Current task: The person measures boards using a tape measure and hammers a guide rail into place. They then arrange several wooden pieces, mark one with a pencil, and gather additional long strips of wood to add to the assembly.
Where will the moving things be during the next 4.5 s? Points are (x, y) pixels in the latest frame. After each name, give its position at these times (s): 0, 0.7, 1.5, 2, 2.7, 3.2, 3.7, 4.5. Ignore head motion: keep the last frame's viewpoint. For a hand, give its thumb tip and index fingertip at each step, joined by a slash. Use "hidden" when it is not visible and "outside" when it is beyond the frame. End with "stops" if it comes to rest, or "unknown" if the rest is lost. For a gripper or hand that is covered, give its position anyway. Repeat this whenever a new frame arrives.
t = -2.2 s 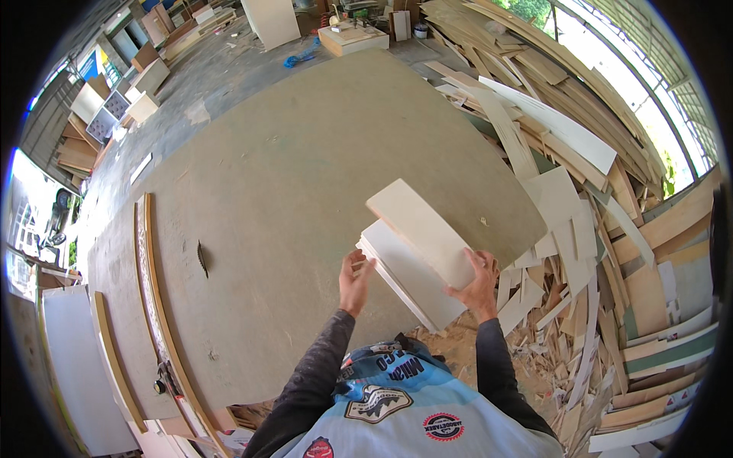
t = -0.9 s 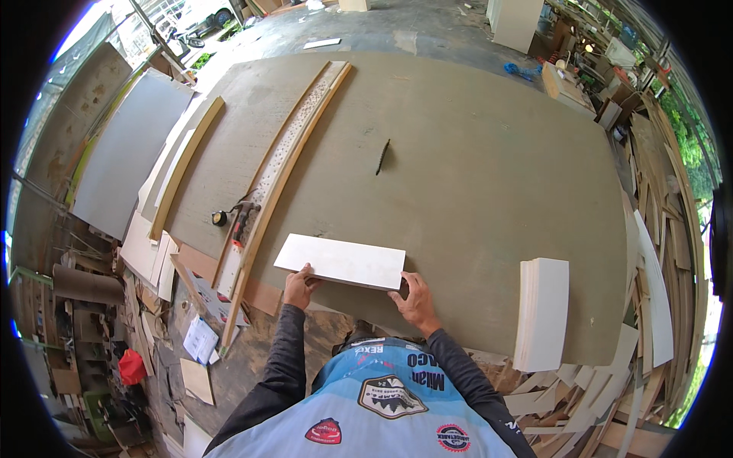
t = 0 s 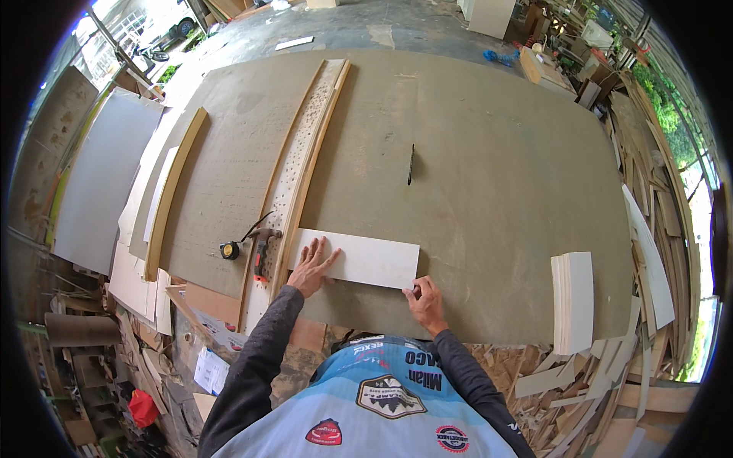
white laminated board bundle: (356, 259) (358, 250) (352, 249) (357, 246) (355, 247) (347, 244) (341, 238) (337, 238)
white laminated board stack: (573, 302) (573, 302) (573, 302) (573, 302) (573, 302) (573, 302) (564, 295) (552, 299)
long wooden guide strip: (305, 181) (305, 181) (307, 188) (311, 176) (311, 195) stops
left hand: (331, 283)/(339, 249) (309, 260)/(305, 241) (275, 284)/(280, 257) (297, 285)/(291, 260) (338, 273)/(343, 242) (322, 266)/(328, 237) (341, 264)/(346, 235) (342, 265)/(340, 235)
right hand: (405, 290)/(413, 285) (406, 282)/(417, 276) (381, 283)/(391, 241) (376, 275)/(387, 239) (386, 280)/(394, 245) (517, 340)/(524, 339) (550, 333)/(585, 302) (579, 320)/(594, 296)

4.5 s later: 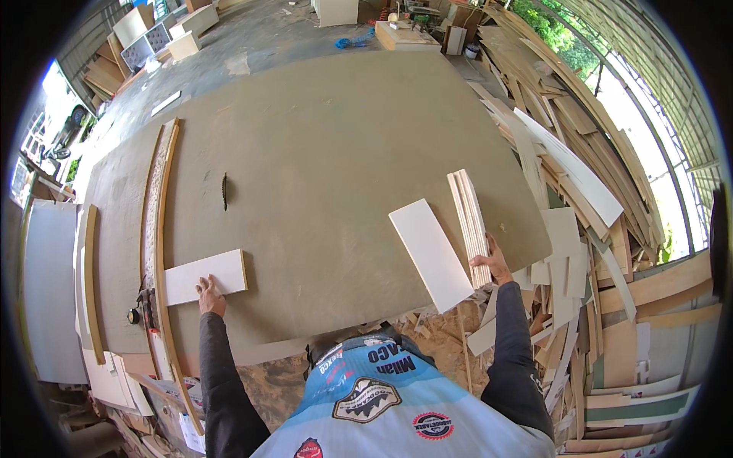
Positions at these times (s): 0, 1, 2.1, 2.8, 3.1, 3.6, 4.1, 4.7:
white laminated board stack: (431, 254) (384, 260) (409, 248) stops
right hand: (472, 263)/(486, 230) (387, 316)/(417, 269) (457, 269)/(483, 257) (509, 256)/(510, 260) (509, 257)/(509, 260) (437, 261)/(464, 236) (401, 286)/(417, 236) (332, 325)/(320, 282)

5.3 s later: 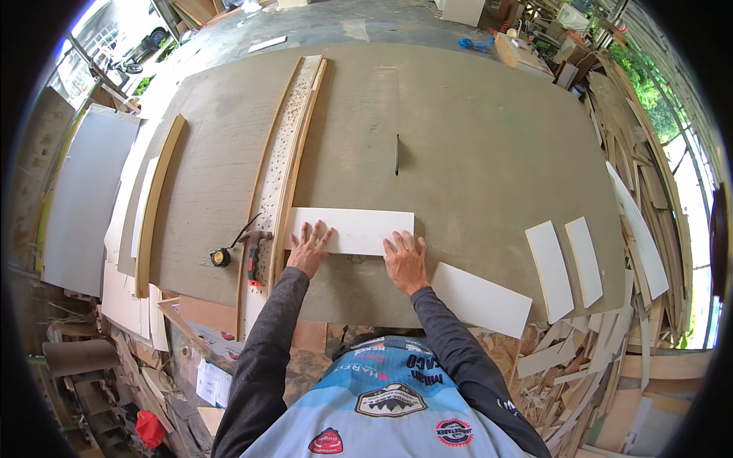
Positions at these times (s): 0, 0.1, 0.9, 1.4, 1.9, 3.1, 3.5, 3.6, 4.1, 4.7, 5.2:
white laminated board bundle: (350, 231) (351, 228) (348, 221) (348, 209) (350, 197) (352, 189) (352, 184) (352, 183) stops
long wooden guide strip: (293, 174) (293, 174) (295, 163) (299, 148) (306, 134) (309, 124) hidden hidden hidden (310, 118) (309, 117)
left hand: (322, 253)/(332, 228) (320, 250)/(331, 226) (315, 241)/(338, 205) (312, 228)/(335, 197) (313, 217)/(336, 186) (314, 209)/(336, 178) unknown
right hand: (390, 257)/(390, 237) (397, 253)/(401, 234) (403, 246)/(403, 232) (407, 233)/(405, 226) (407, 221)/(406, 214) (408, 213)/(407, 204) (407, 212)/(406, 204) (407, 211)/(406, 204) (407, 209)/(406, 201) (407, 206)/(406, 198) (408, 204)/(406, 195)

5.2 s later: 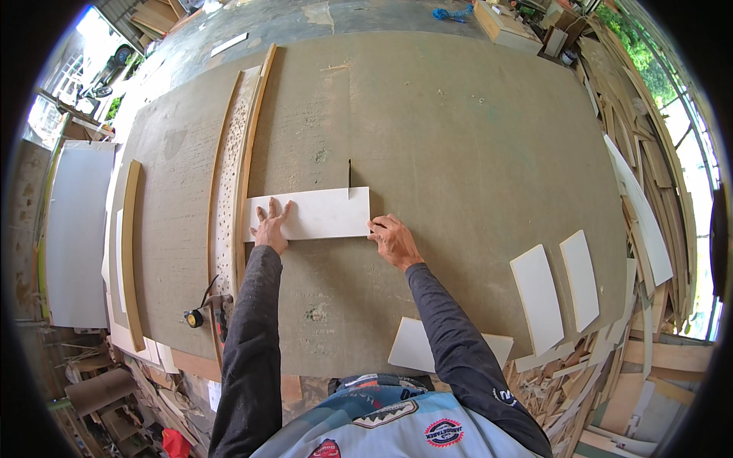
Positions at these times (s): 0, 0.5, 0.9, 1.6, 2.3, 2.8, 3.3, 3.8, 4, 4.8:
white laminated board bundle: (307, 214) (308, 210) (307, 207) (308, 191) (299, 177) (300, 153) (302, 144) (279, 133) (208, 157) (180, 265)
long wooden guide strip: (247, 156) (249, 152) (248, 149) (251, 135) (251, 124) (254, 109) (255, 104) (254, 117) (254, 117) (245, 155)
small white offcut block: hidden hidden hidden hidden (368, 164) (368, 164) (460, 195) hidden hidden hidden
left hand: (273, 242)/(291, 202) (276, 241)/(290, 199) (275, 238)/(290, 196) (276, 223)/(292, 183) (277, 208)/(294, 169) (279, 185)/(294, 147) (277, 172)/(291, 129) (259, 173)/(257, 120) (206, 208)/(182, 168) (246, 198)/(236, 194)
right hand: (373, 236)/(370, 226) (372, 233)/(370, 222) (372, 229)/(370, 219) (370, 215)/(369, 203) (394, 179)/(395, 173) (380, 189)/(389, 167) (476, 213)/(484, 196) (525, 279)/(537, 270) (480, 319)/(494, 305) (447, 366)/(478, 322)

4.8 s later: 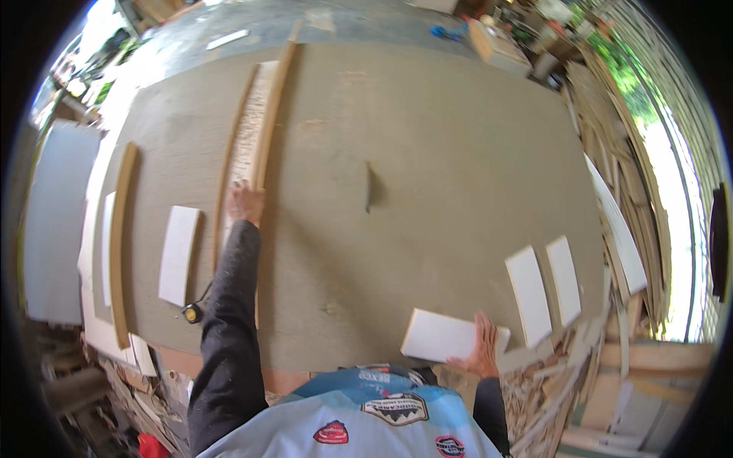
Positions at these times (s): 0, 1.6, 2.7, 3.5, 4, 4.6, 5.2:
white laminated board bundle: (454, 339) (320, 270) (320, 235) (320, 223) (318, 217) (316, 210) (317, 207)
long wooden guide strip: (263, 147) (262, 186) (265, 165) (267, 150) (269, 143) (270, 134) (271, 132)
left hand: (257, 190)/(246, 185) (302, 291)/(307, 265) (296, 258)/(303, 231) (294, 247)/(300, 221) (298, 245)/(299, 215) (295, 240)/(297, 209) (295, 235)/(297, 205)
right hand: (450, 359)/(479, 316) (375, 294)/(376, 279) (378, 258)/(377, 255) (376, 246)/(376, 244) (426, 238)/(429, 234) (458, 245)/(463, 238) (458, 247)/(463, 240)

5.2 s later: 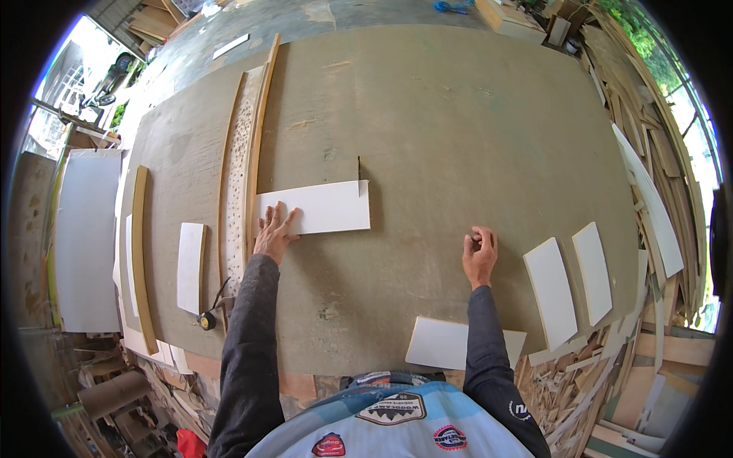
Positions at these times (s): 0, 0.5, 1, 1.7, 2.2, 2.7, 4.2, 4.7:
white laminated board bundle: (314, 208) (313, 205) (313, 201) hidden hidden hidden (312, 137) (194, 226)
long wooden guide strip: (257, 140) (257, 136) (257, 132) hidden hidden hidden (262, 98) (262, 98)

